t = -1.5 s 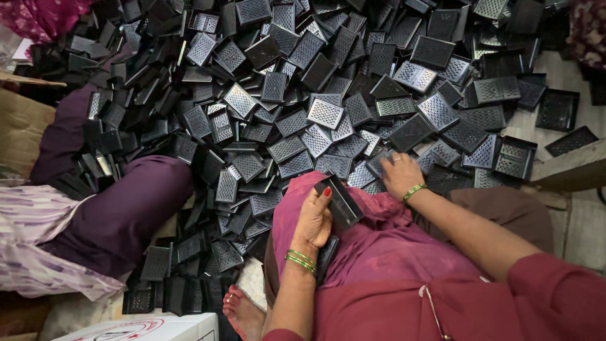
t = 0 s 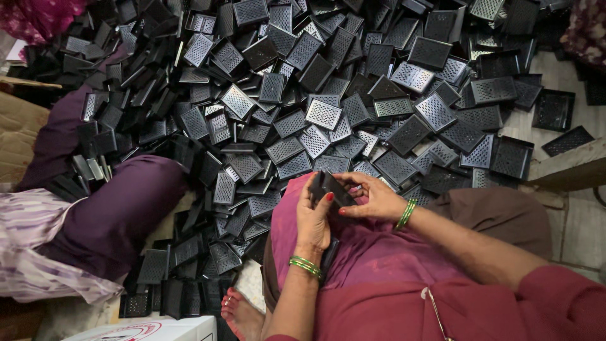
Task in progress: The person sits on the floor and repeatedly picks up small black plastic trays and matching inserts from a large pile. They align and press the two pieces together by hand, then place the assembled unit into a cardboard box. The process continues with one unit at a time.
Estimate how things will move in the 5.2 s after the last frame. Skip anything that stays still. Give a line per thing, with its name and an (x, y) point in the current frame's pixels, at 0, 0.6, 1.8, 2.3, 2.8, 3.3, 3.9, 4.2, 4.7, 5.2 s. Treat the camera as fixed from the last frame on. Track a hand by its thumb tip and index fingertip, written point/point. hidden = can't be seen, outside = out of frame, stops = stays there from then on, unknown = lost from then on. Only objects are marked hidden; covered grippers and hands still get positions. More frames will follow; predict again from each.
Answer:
black plastic tray: (324, 191) (324, 192) (327, 193) (329, 195) (330, 192) (333, 191) (334, 190) (345, 198) (350, 189) (340, 188)
black perforated insert: (339, 192) (339, 194) (336, 190) (338, 192) (338, 189) (340, 189) (340, 190) (347, 197) (352, 188) (342, 188)
left hand: (332, 195)/(318, 174) (338, 200)/(317, 175) (345, 202)/(321, 181) (344, 201)/(323, 182) (345, 201)/(324, 181) (351, 205)/(327, 180) (343, 195)/(335, 177) (330, 187)/(342, 187) (343, 190)/(343, 194) (324, 189)/(330, 191)
right hand: (342, 214)/(332, 179) (346, 218)/(335, 180) (347, 221)/(337, 189) (347, 222)/(338, 193) (349, 221)/(339, 193) (353, 222)/(344, 197) (346, 214)/(344, 187) (342, 192)/(357, 184) (359, 173)/(363, 174) (353, 205)/(354, 192)

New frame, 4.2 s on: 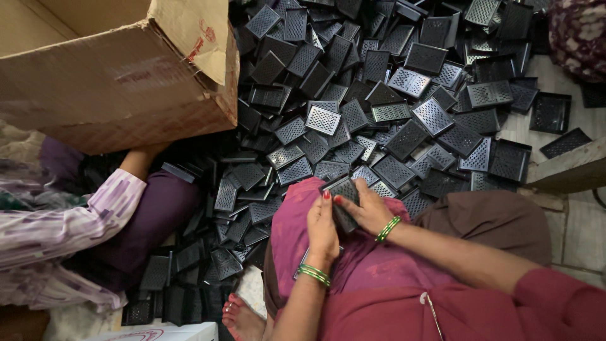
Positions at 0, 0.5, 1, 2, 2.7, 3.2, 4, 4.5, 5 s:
black plastic tray: (341, 204) (346, 194) (336, 193) (317, 228) (333, 204) (343, 205) (350, 219) (348, 222) (342, 230)
black perforated insert: (343, 202) (348, 193) (338, 193) (320, 228) (338, 205) (349, 206) (353, 204) (267, 194) hidden
left hand: (325, 192)/(338, 192) (339, 195)/(339, 199) (320, 194)/(327, 196) (276, 200)/(303, 206) (339, 215)/(324, 189) (351, 224)/(337, 192) (342, 205)/(343, 195) (328, 201)/(336, 193) (314, 215)/(312, 197)
right hand: (338, 197)/(353, 189) (355, 178)/(359, 179) (348, 210)/(350, 197) (337, 257)/(341, 231) (354, 228)/(350, 200) (368, 230)/(353, 202) (370, 217)/(357, 194) (288, 216)/(280, 193) (263, 249)/(245, 206)

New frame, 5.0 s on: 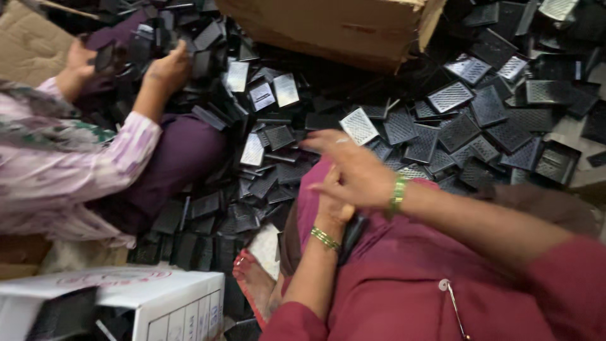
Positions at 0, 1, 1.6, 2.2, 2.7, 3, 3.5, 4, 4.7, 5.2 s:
black plastic tray: (377, 196) (362, 209) (432, 228) (510, 151) hidden hidden hidden hidden hidden hidden
black perforated tray unit: (352, 235) (334, 236) (333, 146) outside hidden hidden hidden hidden hidden hidden
black plastic tray: hidden hidden hidden hidden hidden hidden (494, 150) (382, 174) (380, 152) (382, 154)
black perforated insert: hidden hidden hidden hidden hidden hidden hidden (387, 176) (384, 152) (387, 153)
left hand: (355, 174)/(356, 156) (336, 215)/(321, 206) (360, 154)/(328, 130) outside (405, 183)/(397, 170) (398, 172)/(399, 169) (391, 171)/(392, 170) (379, 155)/(391, 157) (374, 158)/(380, 158) (377, 161)/(378, 157)
right hand: (314, 190)/(305, 142) (367, 209)/(361, 206) (438, 240)/(424, 223) (493, 151)/(503, 140) (521, 147)/(579, 139) (504, 146)/(547, 139) (504, 152)/(511, 132) (395, 181)/(387, 157) (385, 154)/(391, 146) (385, 156)/(390, 147)

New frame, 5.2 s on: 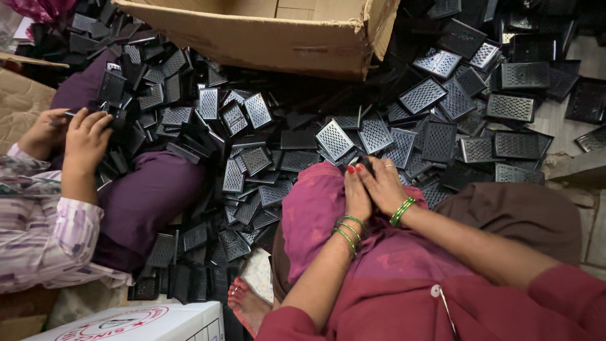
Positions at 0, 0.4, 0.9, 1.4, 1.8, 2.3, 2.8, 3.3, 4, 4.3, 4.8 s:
black plastic tray: (360, 164) (361, 165) (379, 180) (377, 179) (379, 179) (378, 170) (386, 183) outside hidden hidden hidden
black perforated insert: (365, 163) (364, 164) (380, 179) (378, 178) (380, 179) (379, 169) (387, 182) outside hidden hidden hidden
black plastic tray: hidden hidden hidden hidden hidden hidden hidden hidden (446, 160) (392, 174) (380, 173)
black perforated insert: hidden hidden hidden hidden hidden hidden hidden hidden hidden (474, 155) (464, 141)
left hand: (356, 172)/(360, 165) (351, 169)/(361, 164) (374, 172)/(375, 174) (365, 168)/(365, 177) (368, 168)/(367, 180) (366, 165)/(360, 173) (376, 169)/(370, 172) outside (411, 199)/(399, 171) (376, 158)/(395, 160) (345, 152)/(385, 154)
right hand: (361, 168)/(367, 156) (364, 172)/(372, 157) (387, 158)/(392, 162) (386, 160)/(391, 164) (389, 158)/(394, 163) (391, 158)/(394, 160) (397, 158)/(394, 155) (457, 149)/(503, 120) (437, 162)/(438, 148) (391, 158)/(394, 152) (448, 146)/(465, 116)

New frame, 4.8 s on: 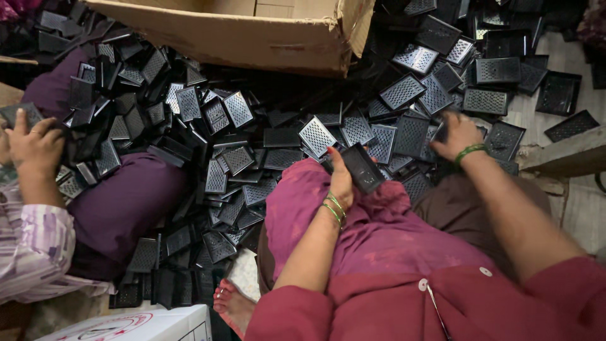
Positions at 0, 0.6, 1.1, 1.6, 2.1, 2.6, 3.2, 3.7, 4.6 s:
black plastic tray: (362, 169) (352, 164) (354, 167) (371, 168) (362, 160) (369, 139) (355, 132) outside hidden
black perforated insert: (441, 134) (361, 161) (359, 165) (372, 169) (363, 161) (373, 139) (361, 132) outside hidden
left hand: (327, 149)/(366, 150) (331, 147)/(359, 143) (336, 149)/(360, 147) (352, 152)/(363, 156) (348, 145)/(340, 155) (352, 133)/(369, 146) (339, 116)/(329, 121) outside (328, 147)/(358, 153)
right hand: (427, 140)/(442, 111) (354, 172)/(361, 143) (353, 172)/(360, 147) (365, 155)/(380, 151) (400, 142)/(399, 144) (392, 138)/(384, 139) (382, 161)/(377, 145) (462, 176)/(494, 148) (355, 155)/(351, 169)

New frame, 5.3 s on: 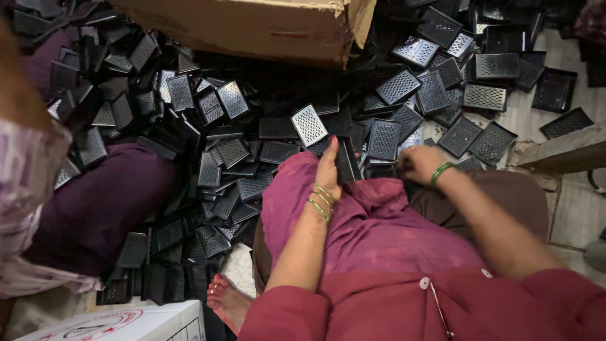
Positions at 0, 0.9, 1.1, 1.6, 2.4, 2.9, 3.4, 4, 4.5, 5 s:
black plastic tray: (347, 161) (353, 156) (356, 158) (353, 152) (355, 151) (360, 154) (376, 160) outside hidden hidden
black perforated insert: (386, 170) (370, 156) (364, 157) (364, 152) (363, 152) (364, 154) (377, 160) outside hidden hidden
left hand: (333, 140)/(347, 143) (353, 152)/(352, 134) (351, 154)/(350, 134) (353, 156)/(347, 133) (358, 163)/(351, 137) (353, 158)/(351, 150) (372, 170)/(367, 165) outside (380, 140)/(356, 127) (367, 156)/(359, 151)
right hand: (407, 172)/(403, 161) (367, 167)/(369, 154) (374, 171)/(373, 154) (367, 172)/(364, 142) (368, 178)/(365, 146) (367, 173)/(373, 144) (380, 153)/(381, 154) (415, 176)/(428, 147) (413, 149)/(420, 128) (403, 154)/(426, 127)

